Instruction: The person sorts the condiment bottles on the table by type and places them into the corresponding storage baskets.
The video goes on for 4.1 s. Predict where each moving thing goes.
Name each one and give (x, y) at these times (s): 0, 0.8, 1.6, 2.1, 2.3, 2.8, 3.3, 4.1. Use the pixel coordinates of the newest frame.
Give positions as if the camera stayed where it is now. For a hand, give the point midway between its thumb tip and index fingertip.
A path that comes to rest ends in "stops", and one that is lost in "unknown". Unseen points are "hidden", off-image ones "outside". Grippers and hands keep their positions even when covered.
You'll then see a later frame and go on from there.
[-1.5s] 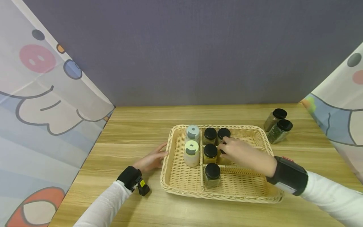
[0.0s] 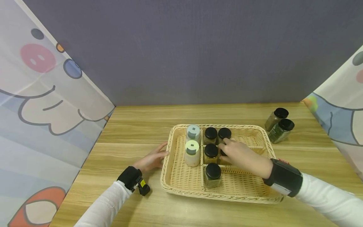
right hand: (222, 157) (221, 149) (234, 133) (244, 124) (248, 121) (259, 112) (270, 108) (276, 110)

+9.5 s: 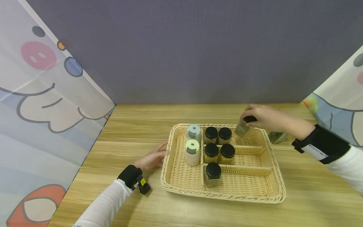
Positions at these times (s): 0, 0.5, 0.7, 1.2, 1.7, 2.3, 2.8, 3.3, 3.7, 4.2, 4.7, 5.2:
black-lidded jar of brown spice: (244, 126) (242, 130) (241, 132) (240, 134) (240, 136) stops
right hand: (246, 123) (244, 129) (243, 131) (242, 135) (243, 139) (242, 142) (240, 144) (239, 144) (239, 141) (241, 137) (248, 131) (256, 127)

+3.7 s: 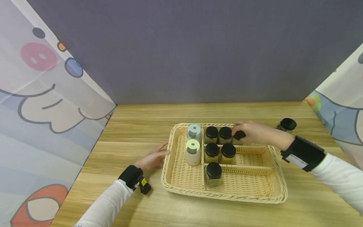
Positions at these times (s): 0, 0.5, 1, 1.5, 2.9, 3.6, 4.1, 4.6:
black-lidded jar of green herbs: (286, 126) (286, 126) (286, 126) (286, 126) (282, 131) stops
right hand: (239, 141) (242, 136) (249, 131) (257, 126) (287, 123) (285, 126) (286, 128) (290, 127)

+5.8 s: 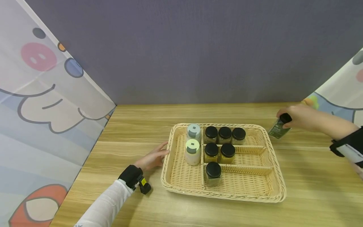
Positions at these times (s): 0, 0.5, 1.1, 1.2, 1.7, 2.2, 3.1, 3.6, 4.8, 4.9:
black-lidded jar of green herbs: (280, 127) (278, 128) (271, 134) (270, 135) (265, 140) (260, 145) (250, 161) (245, 167) (233, 176) (233, 176)
right hand: (285, 123) (283, 126) (275, 133) (275, 134) (269, 141) (264, 148) (255, 167) (250, 175) (238, 182) (238, 183)

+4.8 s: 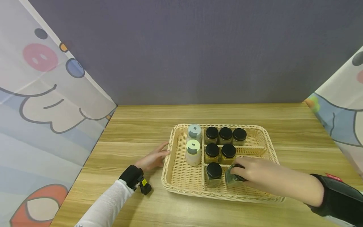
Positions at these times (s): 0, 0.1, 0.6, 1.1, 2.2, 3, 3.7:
right hand: (239, 183) (239, 183) (236, 183) (236, 184) (232, 184) (231, 182) (230, 182)

